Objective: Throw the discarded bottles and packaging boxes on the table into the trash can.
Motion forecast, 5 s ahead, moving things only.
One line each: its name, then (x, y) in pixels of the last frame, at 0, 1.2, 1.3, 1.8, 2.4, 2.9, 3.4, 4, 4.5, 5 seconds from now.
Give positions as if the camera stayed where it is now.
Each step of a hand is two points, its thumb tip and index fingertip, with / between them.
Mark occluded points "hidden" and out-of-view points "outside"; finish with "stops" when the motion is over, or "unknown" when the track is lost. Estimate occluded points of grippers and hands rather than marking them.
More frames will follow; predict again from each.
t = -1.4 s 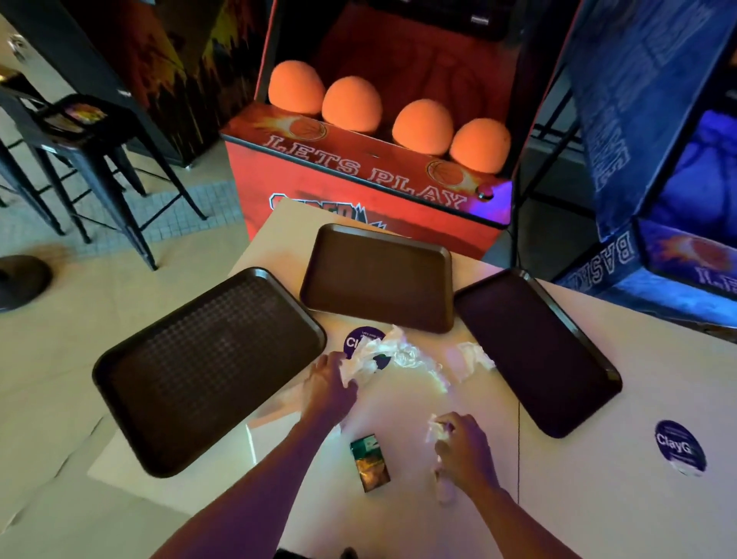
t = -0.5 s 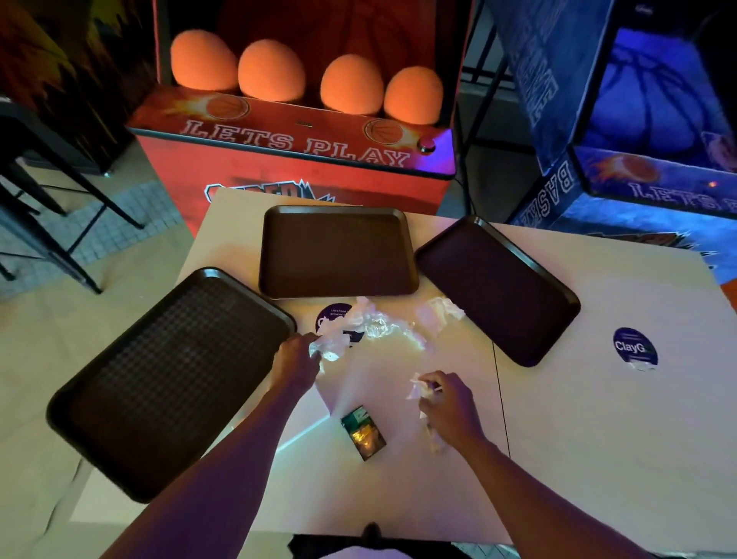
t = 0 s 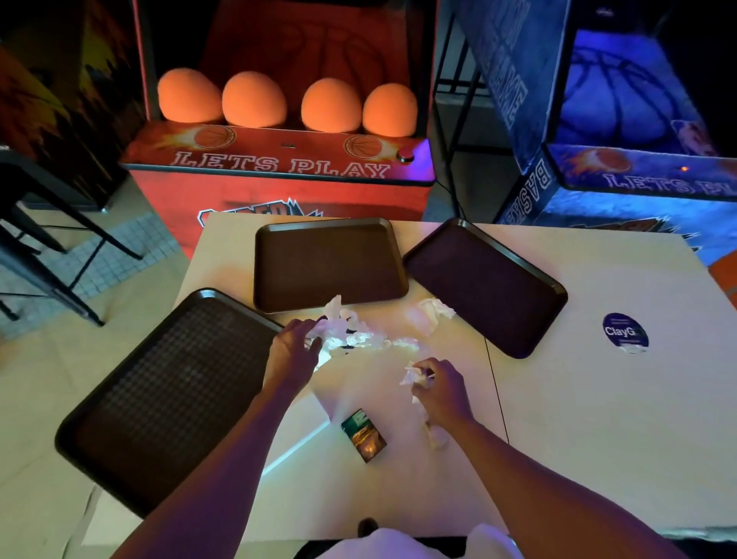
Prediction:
small crumpled white tissue: (412, 376) (451, 399) (456, 400) (486, 423) (492, 390) (599, 471) outside outside outside outside
large crumpled white napkin: (330, 326) (373, 338) (382, 343) (392, 353) (417, 310) (503, 390) (669, 538) outside outside outside
left hand: (319, 342)/(316, 325) (378, 351)/(368, 331) (388, 352)/(376, 330) (397, 351)/(385, 330) (424, 313)/(413, 299) (522, 413)/(515, 397) outside/(718, 555) outside outside outside
right hand: (416, 388)/(415, 369) (452, 410)/(454, 394) (458, 410)/(460, 396) (482, 435)/(486, 417) (484, 396)/(489, 385) (589, 476)/(594, 461) outside outside outside outside

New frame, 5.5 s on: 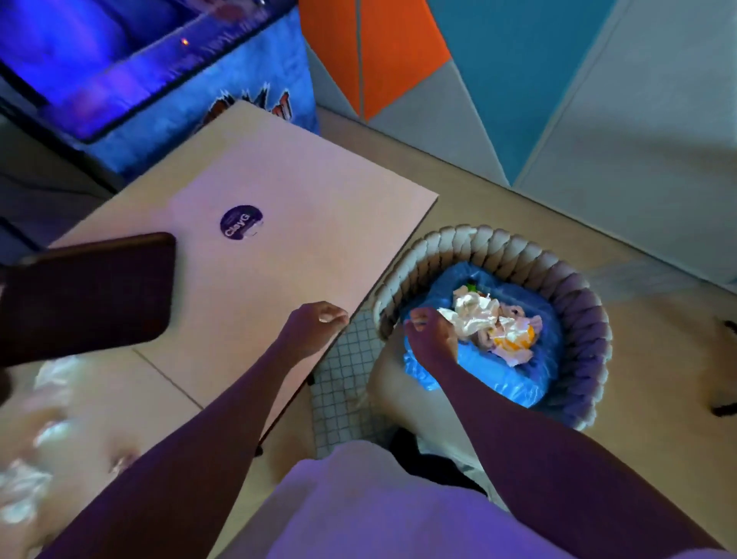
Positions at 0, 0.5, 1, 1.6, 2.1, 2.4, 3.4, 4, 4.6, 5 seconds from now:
bunch of twisted white tissue scraps: (23, 489) (23, 489) (23, 489) (23, 489) (23, 489) (23, 489) (23, 489) (8, 482) (17, 478) (68, 442)
crumpled stained tissue: (55, 375) (55, 375) (55, 375) (55, 375) (55, 375) (55, 375) (55, 375) (55, 431) (90, 416) (132, 403)
left hand: (347, 319)/(345, 317) (139, 418)/(142, 416) outside/(6, 531) (10, 523)/(2, 522) outside outside (12, 500)/outside outside outside (23, 469)/(24, 448)
right hand: (410, 322)/(414, 316) (215, 364)/(224, 349) (96, 445)/(106, 415) (83, 420)/(80, 397) (58, 434)/(54, 412) (38, 454)/(37, 429) (5, 451)/outside (28, 444)/(12, 438) (56, 434)/(46, 430) (102, 422)/(88, 419)

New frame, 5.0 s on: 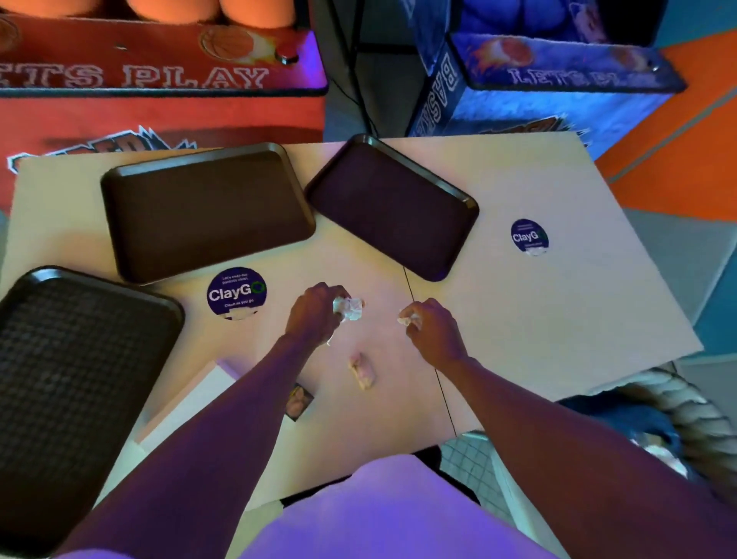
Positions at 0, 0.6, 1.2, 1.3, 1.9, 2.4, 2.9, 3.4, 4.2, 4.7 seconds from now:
bunch of twisted white tissue scraps: (348, 309) (475, 349) (617, 417) (630, 428) (662, 462) (652, 462) (652, 462) hidden hidden hidden
crumpled stained tissue: (408, 320) (547, 384) (699, 501) (714, 519) outside (723, 494) hidden hidden hidden hidden
left hand: (342, 314)/(348, 297) (489, 361)/(495, 345) (660, 446)/(663, 424) (676, 460)/(679, 441) (730, 499)/(723, 479) (730, 491)/(723, 467) (726, 461)/(713, 442) (639, 399)/(627, 381) (374, 412)/(361, 379) (281, 429)/(267, 395)
right hand: (412, 328)/(403, 316) (565, 400)/(557, 385) (730, 516)/(726, 508) outside outside outside outside (683, 427)/(690, 413) (462, 428)/(468, 371) (382, 437)/(387, 379)

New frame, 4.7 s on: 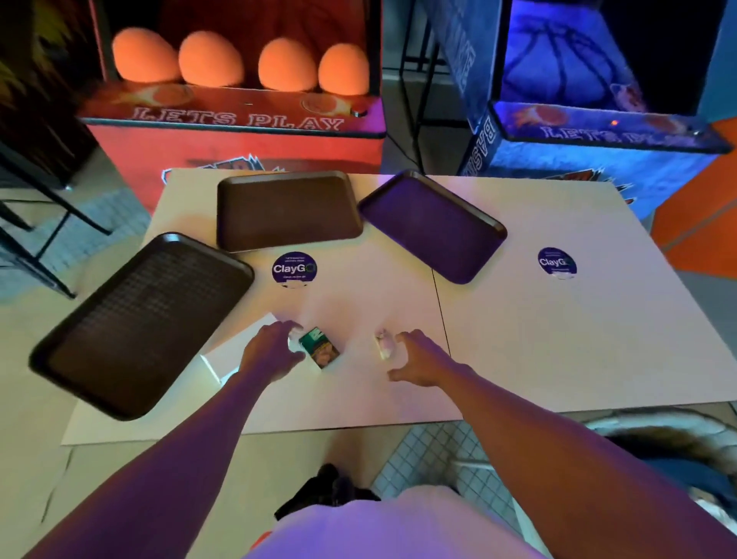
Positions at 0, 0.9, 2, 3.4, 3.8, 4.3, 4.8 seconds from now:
small crumpled beige wrapper: (383, 343) (374, 337) (547, 379) outside hidden hidden hidden
long white carton: (238, 349) (249, 349) (423, 292) (712, 507) (715, 531) stops
left hand: (308, 354)/(302, 329) (254, 363)/(236, 315) (428, 317)/(434, 272) outside outside (730, 479)/(712, 445) (576, 401)/(563, 365)
right hand: (387, 377)/(399, 338) (372, 354)/(369, 324) (554, 396)/(556, 379) outside outside outside (659, 442)/(668, 430)

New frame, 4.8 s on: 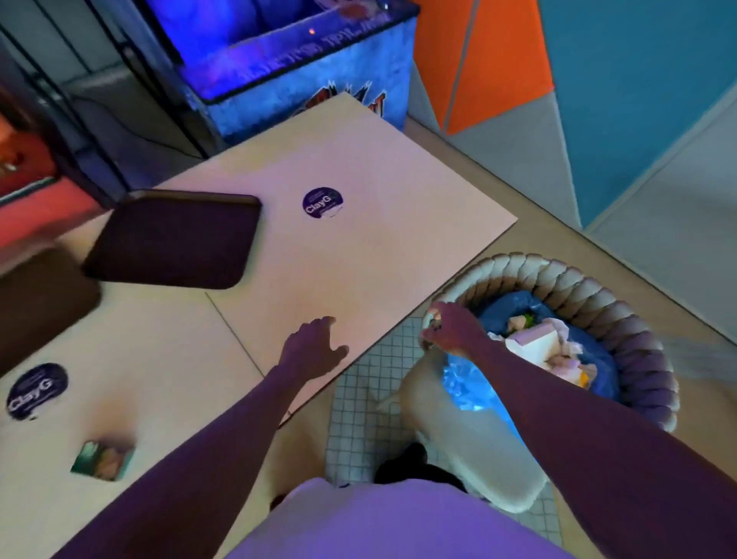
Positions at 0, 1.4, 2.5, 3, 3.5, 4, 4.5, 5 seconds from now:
small green printed box: (103, 460) (103, 460) (190, 424) (292, 381) (450, 350) (539, 350) (548, 356) (548, 356)
left hand: (348, 344)/(331, 315) outside (118, 443)/(127, 442) (278, 375)/(275, 373) (460, 339)/(455, 338) (569, 327)/(553, 332) (476, 312)/(468, 323) (343, 333)/(348, 342)
right hand: (424, 331)/(433, 312) (100, 467)/(107, 435) (161, 463)/(174, 412) (332, 385)/(354, 359) (538, 389)/(556, 393) (612, 398)/(622, 416) (565, 366)/(578, 375) (430, 340)/(440, 339)

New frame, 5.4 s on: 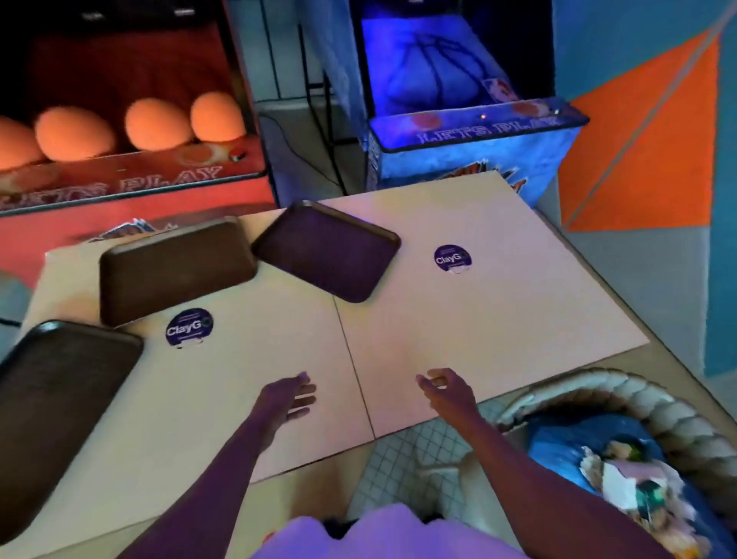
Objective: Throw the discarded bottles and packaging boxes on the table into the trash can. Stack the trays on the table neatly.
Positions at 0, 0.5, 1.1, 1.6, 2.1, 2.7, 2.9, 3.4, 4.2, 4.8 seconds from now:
dark plastic tray: (327, 250) (327, 250) (327, 250) (326, 249) (329, 260) (345, 277) (336, 299) (292, 374) (281, 410) (277, 384)
left hand: (308, 376)/(313, 386) (213, 366)/(223, 372) (254, 296)/(254, 303) (292, 236)/(275, 231) (271, 236)/(261, 231) (272, 280)/(270, 271) (263, 317)/(257, 303) (201, 429)/(194, 415) (187, 472)/(178, 462) (189, 442)/(181, 433)
right hand: (419, 379)/(429, 380) (344, 357)/(359, 359) (354, 313)/(369, 318) (369, 268)/(386, 273) (372, 269)/(384, 268) (405, 279)/(414, 279) (400, 295)/(409, 295) (367, 356)/(375, 353) (360, 390)/(370, 389) (353, 360)/(362, 360)

